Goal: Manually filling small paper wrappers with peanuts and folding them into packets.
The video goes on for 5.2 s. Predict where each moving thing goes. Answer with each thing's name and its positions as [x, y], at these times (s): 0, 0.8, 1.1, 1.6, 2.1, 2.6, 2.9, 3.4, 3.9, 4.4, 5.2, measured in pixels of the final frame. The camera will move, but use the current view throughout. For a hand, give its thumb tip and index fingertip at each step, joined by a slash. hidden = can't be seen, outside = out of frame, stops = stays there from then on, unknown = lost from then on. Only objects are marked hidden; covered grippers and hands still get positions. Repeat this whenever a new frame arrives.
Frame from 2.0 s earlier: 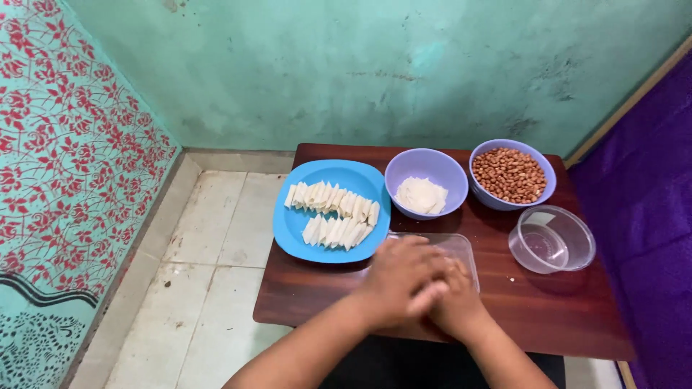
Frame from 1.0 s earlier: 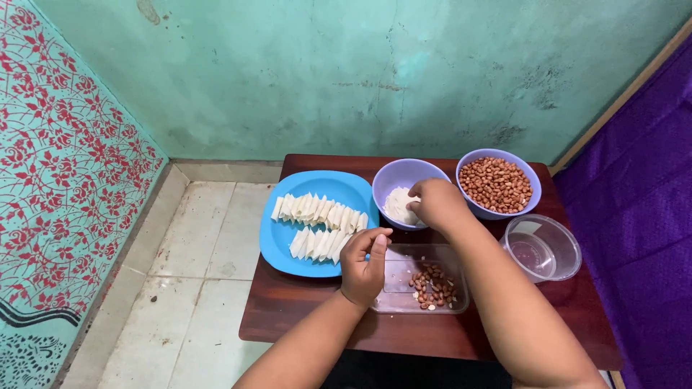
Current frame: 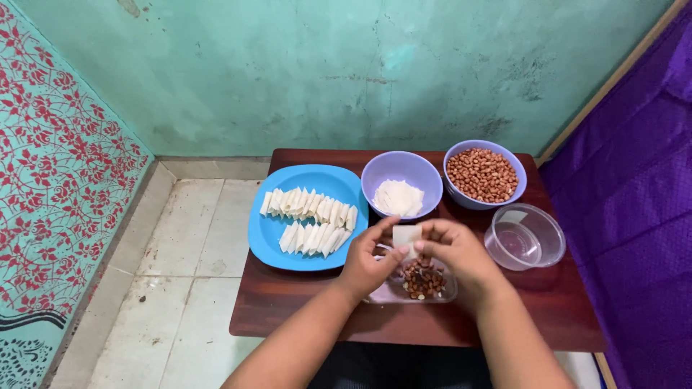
small white paper wrapper: [407, 239] [416, 252] [424, 246] [411, 251] [399, 241] [408, 249] stops
left hand: [407, 251]/[399, 221] [411, 259]/[410, 238] [424, 264]/[417, 249] [414, 262]/[414, 250] [402, 250]/[402, 249] [409, 257]/[410, 254] [409, 259]/[409, 254] [412, 256]/[413, 254] [406, 254]/[408, 257] [410, 254]/[412, 257] [411, 258]/[412, 258]
right hand: [417, 248]/[413, 237] [428, 260]/[429, 252] [418, 263]/[422, 263] [424, 264]/[425, 247] [434, 264]/[432, 258] [442, 254]/[437, 248] [445, 249]/[442, 243] [441, 250]/[437, 243] [437, 273]/[433, 267] [417, 269]/[420, 260] [421, 264]/[427, 254]

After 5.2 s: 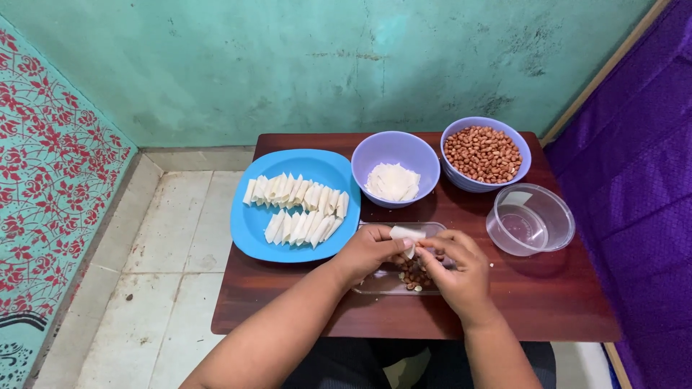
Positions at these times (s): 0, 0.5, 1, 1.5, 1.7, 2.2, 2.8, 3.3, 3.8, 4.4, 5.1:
left hand: [406, 244]/[407, 244] [413, 253]/[414, 248] [402, 252]/[409, 242] [403, 252]/[409, 244] [404, 253]/[411, 246] [404, 251]/[411, 244] [406, 251]/[412, 250] [408, 264]/[411, 254] [405, 249]/[408, 249] stops
right hand: [416, 250]/[422, 240] [416, 252]/[413, 251] [413, 262]/[413, 247] [418, 259]/[414, 248] [415, 260]/[414, 247] [420, 262]/[416, 249] [420, 257]/[424, 249] [421, 258]/[424, 250] [421, 262]/[416, 248] stops

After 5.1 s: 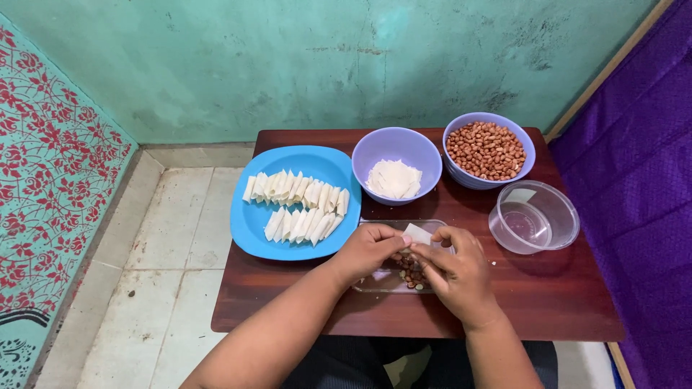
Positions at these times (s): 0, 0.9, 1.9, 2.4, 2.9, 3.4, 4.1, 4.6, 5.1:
small white paper wrapper: [417, 236] [414, 242] [413, 246] [417, 245] [419, 246] [418, 232] [419, 236] [346, 200] [273, 223]
left hand: [405, 242]/[411, 244] [410, 256]/[413, 247] [411, 259]/[413, 247] [409, 253]/[414, 247] [409, 255]/[417, 243] [406, 245]/[409, 236] [409, 249]/[412, 242] [338, 204]/[338, 201] [269, 233]/[271, 231]
right hand: [417, 257]/[415, 244] [428, 253]/[430, 243] [424, 254]/[430, 235] [423, 258]/[421, 241] [423, 253]/[424, 241] [424, 245]/[433, 231] [422, 245]/[423, 245] [421, 239]/[423, 235] [418, 239]/[422, 233]

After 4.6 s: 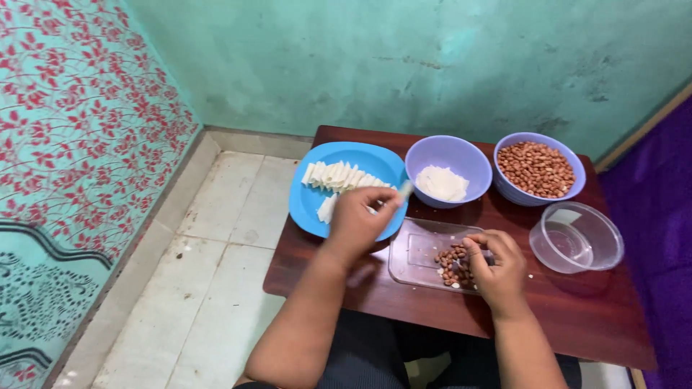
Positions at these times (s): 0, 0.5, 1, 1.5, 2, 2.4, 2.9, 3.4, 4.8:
small white paper wrapper: [403, 192] [327, 207] [327, 206] [327, 209] [321, 207] stops
left hand: [397, 195]/[396, 192] [323, 214]/[323, 213] [319, 214]/[325, 217] [321, 215]/[325, 211] [429, 215]/[431, 208] [429, 207]/[433, 198] [426, 206]/[426, 189] [425, 206]/[427, 188] [438, 214]/[442, 199]
right hand: [465, 241]/[468, 238] [461, 242]/[466, 238] [461, 243]/[464, 239] [459, 245]/[463, 240] [467, 246]/[468, 239] [477, 210]/[479, 201] [447, 197]/[438, 173] [446, 180]/[441, 177] [465, 194]/[460, 189]

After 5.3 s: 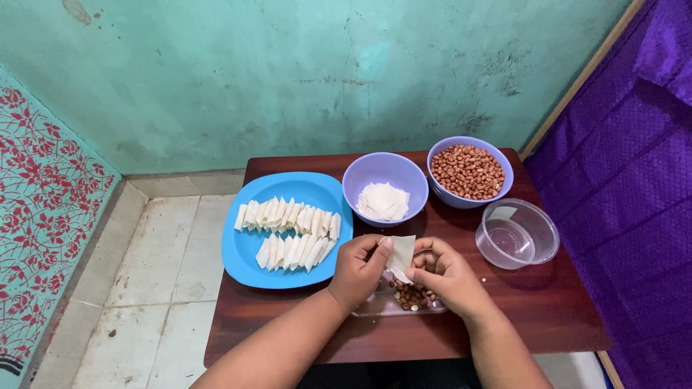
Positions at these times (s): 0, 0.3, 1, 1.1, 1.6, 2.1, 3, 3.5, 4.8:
small white paper wrapper: [400, 255] [407, 256] [409, 258] [413, 252] [421, 247] [420, 245] [391, 227] [391, 227] [379, 222]
left hand: [388, 240]/[392, 255] [399, 251]/[397, 269] [397, 255]/[400, 250] [406, 269]/[405, 266] [407, 267]/[406, 267] [408, 268]/[406, 263] [394, 250]/[396, 242] [394, 250]/[397, 245] [383, 241]/[386, 230]
right hand: [410, 275]/[410, 248] [411, 271]/[413, 240] [420, 257]/[420, 263] [424, 252]/[426, 258] [431, 246]/[430, 248] [417, 261]/[423, 245] [450, 273]/[440, 261] [449, 292]/[440, 274] [405, 295]/[395, 279]

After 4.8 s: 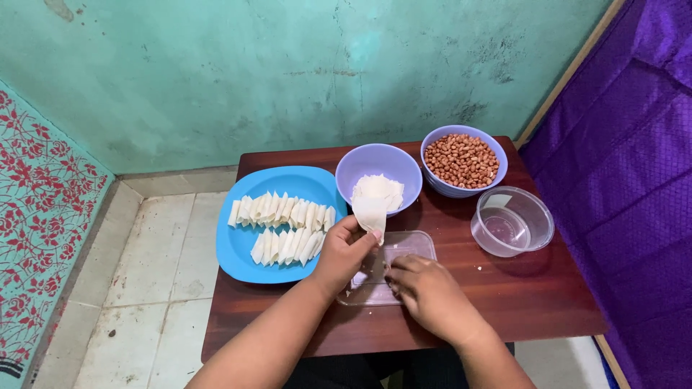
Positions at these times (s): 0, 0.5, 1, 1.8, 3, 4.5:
small white paper wrapper: [371, 216] [376, 219] [386, 226] [380, 223] [377, 221] [389, 237]
left hand: [375, 236]/[378, 224] [380, 240]/[383, 227] [386, 248]/[391, 235] [387, 245]/[385, 234] [382, 241]/[382, 235] [390, 255]/[395, 249]
right hand: [397, 289]/[388, 273] [440, 269]/[430, 256] [403, 283]/[392, 264] [428, 262]/[423, 257] [407, 276]/[408, 271] [401, 272]/[401, 252]

